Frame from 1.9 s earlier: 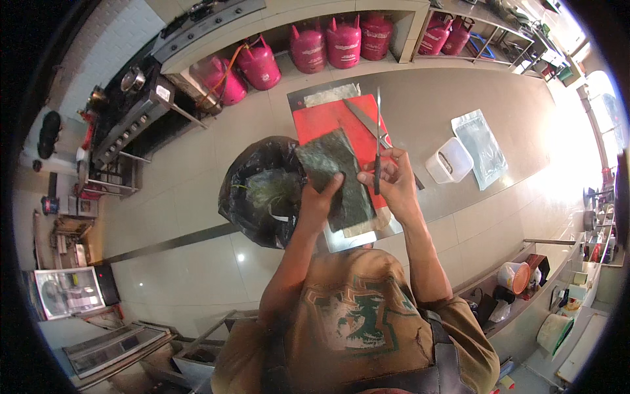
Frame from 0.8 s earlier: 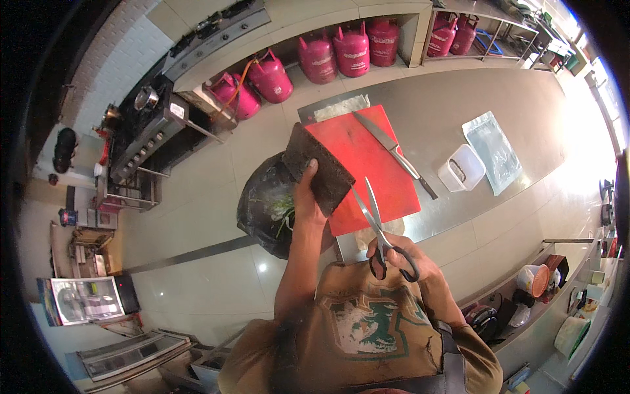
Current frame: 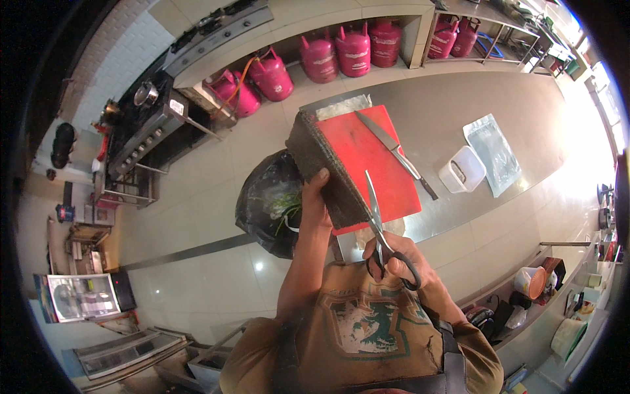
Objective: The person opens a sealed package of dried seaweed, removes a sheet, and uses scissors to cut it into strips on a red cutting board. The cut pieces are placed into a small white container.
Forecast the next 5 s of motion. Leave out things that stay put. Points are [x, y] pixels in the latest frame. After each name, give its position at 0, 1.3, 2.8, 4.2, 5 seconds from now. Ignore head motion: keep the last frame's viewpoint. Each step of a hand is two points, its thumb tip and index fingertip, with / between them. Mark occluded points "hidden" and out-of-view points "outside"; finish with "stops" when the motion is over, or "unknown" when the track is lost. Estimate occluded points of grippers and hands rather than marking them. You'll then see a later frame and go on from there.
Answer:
black-handled scissors: [380, 237] [384, 242] [395, 242] [398, 180] [385, 245]
dark folded seaweed sheet: [328, 172] [340, 184] [356, 198] [364, 195] [361, 192]
left hand: [323, 173]/[332, 156] [343, 192]/[346, 166] [362, 210]/[366, 181] [365, 203]/[366, 198] [360, 214]/[363, 212]
right hand: [397, 263]/[369, 259] [386, 269]/[390, 246] [388, 262]/[409, 246] [380, 199]/[388, 190] [381, 251]/[383, 255]

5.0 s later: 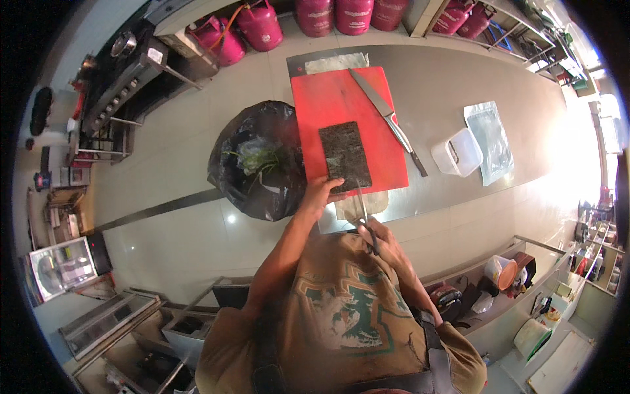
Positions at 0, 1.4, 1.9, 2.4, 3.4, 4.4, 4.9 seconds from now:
black-handled scissors: [365, 219] [355, 208] [355, 210] [355, 209] [356, 204] [353, 194] [351, 186]
dark folded seaweed sheet: [345, 157] [347, 160] [347, 161] [347, 165] stops
left hand: [342, 181]/[344, 178] [341, 183]/[345, 180] [341, 173]/[345, 174] [342, 165]/[343, 168] [342, 165]/[345, 167] [339, 151]/[338, 160] [337, 148]/[336, 158]
right hand: [361, 225]/[362, 228] [346, 217]/[352, 224] [346, 220]/[352, 222] [347, 219]/[352, 221] [347, 213]/[350, 214] [343, 203]/[349, 207] [340, 192]/[350, 198]

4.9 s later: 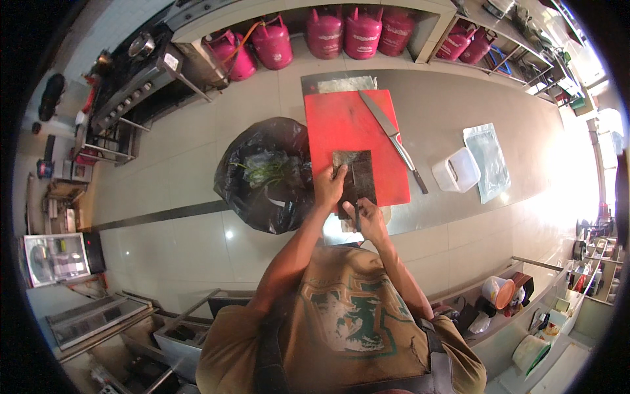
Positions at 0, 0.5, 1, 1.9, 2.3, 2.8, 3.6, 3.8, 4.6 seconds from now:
black-handled scissors: [356, 200] [356, 192] [355, 187] [390, 174] stops
dark folded seaweed sheet: [354, 182] [354, 181] [351, 179] [332, 187] [335, 191] [309, 183] [334, 197] [339, 200] [365, 199]
left hand: [344, 164]/[341, 174] [344, 165]/[342, 174] [346, 165]/[342, 176] [336, 169]/[338, 168] [336, 175]/[336, 173] [307, 184]/[313, 186] [344, 203]/[345, 180] [348, 208]/[358, 196] [361, 213]/[369, 212]
right hand: [345, 205]/[353, 212] [345, 195]/[352, 204] [346, 188]/[351, 200] [358, 190]/[365, 181] [348, 185]/[348, 186] [335, 172]/[339, 162] [339, 191]/[342, 188] [347, 195]/[350, 193] [382, 187]/[385, 188]

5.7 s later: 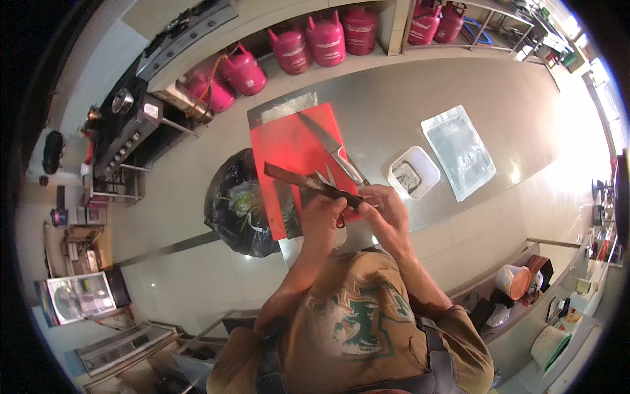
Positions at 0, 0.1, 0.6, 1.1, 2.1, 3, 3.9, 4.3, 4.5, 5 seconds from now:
small white plastic container: [413, 173] [413, 173] [413, 173] [413, 173] [414, 171] [392, 173] [254, 190] [295, 195] [290, 194] [228, 195]
dark folded seaweed sheet: [315, 185] [309, 182] [335, 189] [333, 185] [287, 185] [254, 191] [207, 293] [212, 299] [211, 291] [196, 271]
left hand: [339, 199]/[340, 196] [340, 197]/[342, 192] [340, 191]/[345, 186] [311, 178]/[316, 171] [309, 182]/[309, 180] [282, 184]/[284, 183] [211, 281]/[213, 280] [214, 287]/[219, 286] [213, 282]/[220, 280] [202, 260]/[207, 259]
right hand: [358, 207]/[360, 195] [353, 203]/[356, 196] [366, 204]/[372, 205] [373, 200]/[380, 203] [401, 187]/[409, 178] [382, 209]/[383, 199] [267, 184]/[261, 186] [297, 173]/[304, 182] [296, 176]/[310, 181] [243, 177]/[248, 183]

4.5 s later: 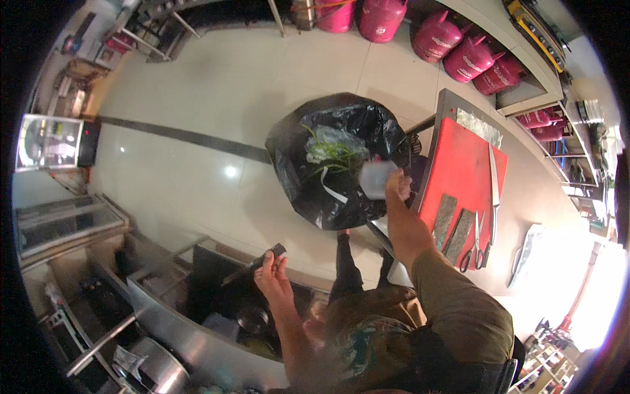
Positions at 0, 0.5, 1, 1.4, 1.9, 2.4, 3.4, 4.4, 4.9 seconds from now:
black-handled scissors: [475, 245] [475, 245] [475, 245] [474, 243] [484, 266] [487, 229] [481, 229] stops
small white plastic container: [377, 179] [351, 153] [498, 199] stops
dark folded seaweed sheet: [254, 264] [265, 243] [444, 209] [473, 202] [469, 206] [466, 196] [462, 191] stops
left hand: [266, 254]/[274, 253] [285, 231]/[288, 230] [452, 210]/[448, 208] [491, 210]/[486, 207] [487, 213]/[484, 210] [486, 204]/[480, 200] [481, 198]/[475, 195] [479, 195]/[471, 192] [480, 196]/[475, 197]
right hand: [398, 169]/[402, 180] [388, 149]/[378, 154] [485, 231]/[493, 225] [465, 262]/[476, 251] [477, 278]/[476, 263] [485, 246]/[476, 233] [478, 242]/[472, 232] [476, 241]/[465, 234] [474, 242]/[467, 232]

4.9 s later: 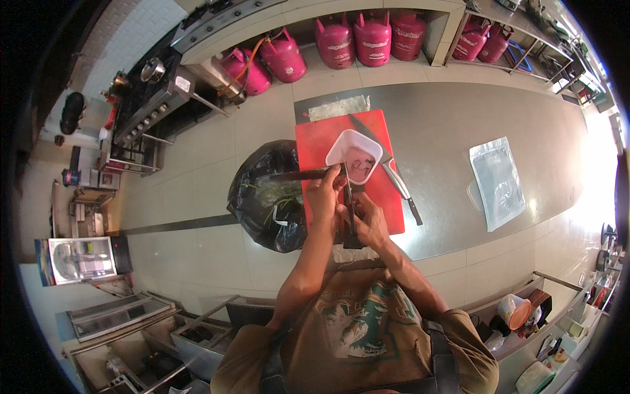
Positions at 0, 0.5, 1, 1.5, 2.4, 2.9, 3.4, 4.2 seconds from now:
black-handled scissors: [349, 195] [350, 195] [347, 194] [358, 190] [354, 175] [443, 220] [434, 238] [432, 229]
small white plastic container: [354, 157] [354, 157] [354, 157] [354, 157] [361, 154] [451, 195] stops
dark folded seaweed sheet: [308, 174] [309, 176] [307, 177] [310, 178] [308, 190] [378, 196] [409, 199] [409, 192]
left hand: [336, 168]/[334, 171] [337, 168]/[336, 169] [335, 169]/[334, 167] [337, 168]/[337, 170] [316, 190]/[311, 196] [396, 201]/[391, 196] [427, 205]/[426, 206] [429, 200]/[426, 200]
right hand: [340, 208]/[350, 203] [340, 208]/[350, 203] [338, 210]/[347, 205] [345, 205]/[353, 194] [366, 192]/[365, 174] [438, 227]/[448, 214] [422, 248]/[423, 246] [417, 236]/[419, 235]

